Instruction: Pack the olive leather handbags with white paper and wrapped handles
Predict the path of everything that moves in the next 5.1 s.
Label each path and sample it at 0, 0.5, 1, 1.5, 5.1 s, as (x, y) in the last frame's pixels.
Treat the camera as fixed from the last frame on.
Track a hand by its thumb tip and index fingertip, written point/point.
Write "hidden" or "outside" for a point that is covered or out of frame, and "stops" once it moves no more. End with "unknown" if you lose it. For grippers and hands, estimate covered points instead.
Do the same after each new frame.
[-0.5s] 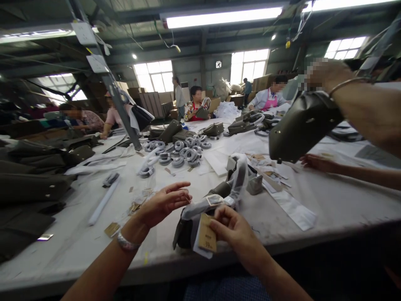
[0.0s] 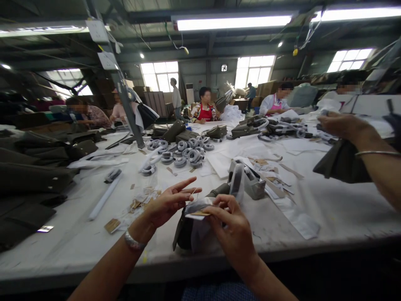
brown hang tag with string: (200, 212) (204, 201) (202, 203) (186, 185) hidden
left hand: (193, 197)/(195, 178) (196, 194)/(198, 182) (203, 199)/(203, 180) (186, 178)/(190, 161) unknown
right hand: (209, 212)/(203, 211) (207, 200)/(204, 196) (201, 201)/(198, 202) (209, 205)/(202, 194) (216, 96)/(214, 98)

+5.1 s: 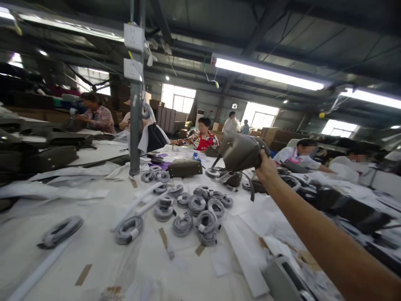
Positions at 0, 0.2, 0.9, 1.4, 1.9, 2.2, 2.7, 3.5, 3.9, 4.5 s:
olive leather handbag with gold clasp: (241, 154) (270, 176) outside hidden hidden hidden hidden outside outside outside
right hand: (261, 148)/(255, 147) (308, 192)/(291, 186) unknown

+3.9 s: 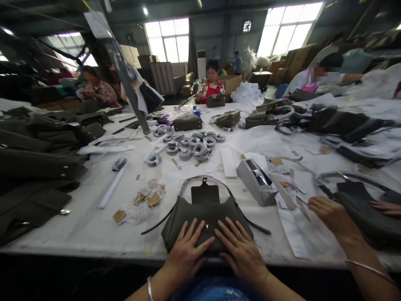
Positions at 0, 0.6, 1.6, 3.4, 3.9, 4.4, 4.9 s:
olive leather handbag with gold clasp: (206, 224) (201, 223) (196, 217) (205, 223) stops
white paper sheet: hidden hidden hidden (236, 138) (234, 158) (198, 211) (198, 220)
left hand: (199, 255)/(214, 240) (194, 245)/(208, 230) (184, 237)/(200, 222) unknown
right hand: (225, 252)/(215, 231) (240, 207)/(237, 199) (242, 197)/(235, 192) (237, 148)/(238, 146) (244, 159)/(231, 157) (211, 232)/(219, 229) (208, 237)/(202, 214)

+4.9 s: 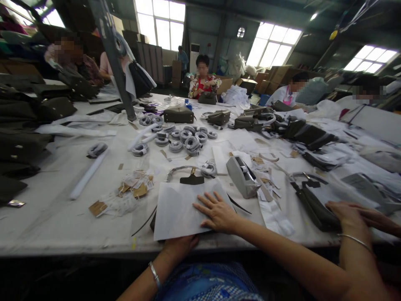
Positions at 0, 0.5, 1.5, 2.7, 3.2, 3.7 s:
white paper sheet: (190, 210) (193, 209) (196, 207) (197, 207) (196, 207) (196, 195)
left hand: (196, 234)/(200, 221) (194, 235)/(199, 222) (192, 223)/(196, 209) (192, 232)/(197, 212) (183, 225)/(189, 216) (185, 201)/(185, 192)
right hand: (200, 225)/(194, 204) (200, 225)/(195, 206) (205, 225)/(198, 213) (206, 228)/(197, 211) (209, 227)/(202, 211) (208, 204)/(205, 189)

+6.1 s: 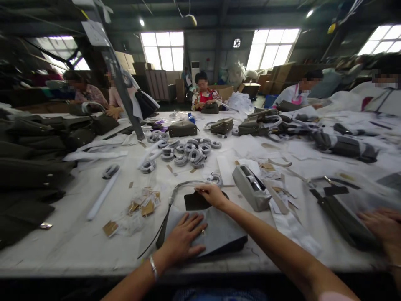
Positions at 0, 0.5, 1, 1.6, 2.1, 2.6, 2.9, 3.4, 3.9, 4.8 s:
folded white foam strip: (226, 171) (226, 171) (226, 171) (226, 171) (223, 163) (204, 229) (204, 231) (202, 231) stops
left hand: (203, 250)/(208, 225) (203, 250)/(201, 229) (204, 255)/(209, 246) (200, 254)/(208, 245) (201, 255)/(208, 244) (202, 257)/(207, 246) (202, 257)/(206, 248) (201, 258)/(205, 250) (196, 260)/(205, 250) (210, 250)/(213, 233)
right hand: (199, 192)/(193, 190) (210, 229)/(200, 228) (204, 234)/(200, 236) (210, 198)/(209, 198) (218, 168)/(221, 160) (211, 244)/(194, 233) (210, 248)/(194, 237) (204, 248)/(192, 240) (206, 248)/(194, 241) (242, 213)/(235, 210)

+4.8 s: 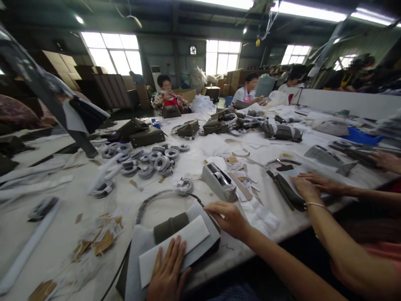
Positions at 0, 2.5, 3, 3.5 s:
white foam handle sleeve: (28, 249) hidden (72, 207) (164, 225)

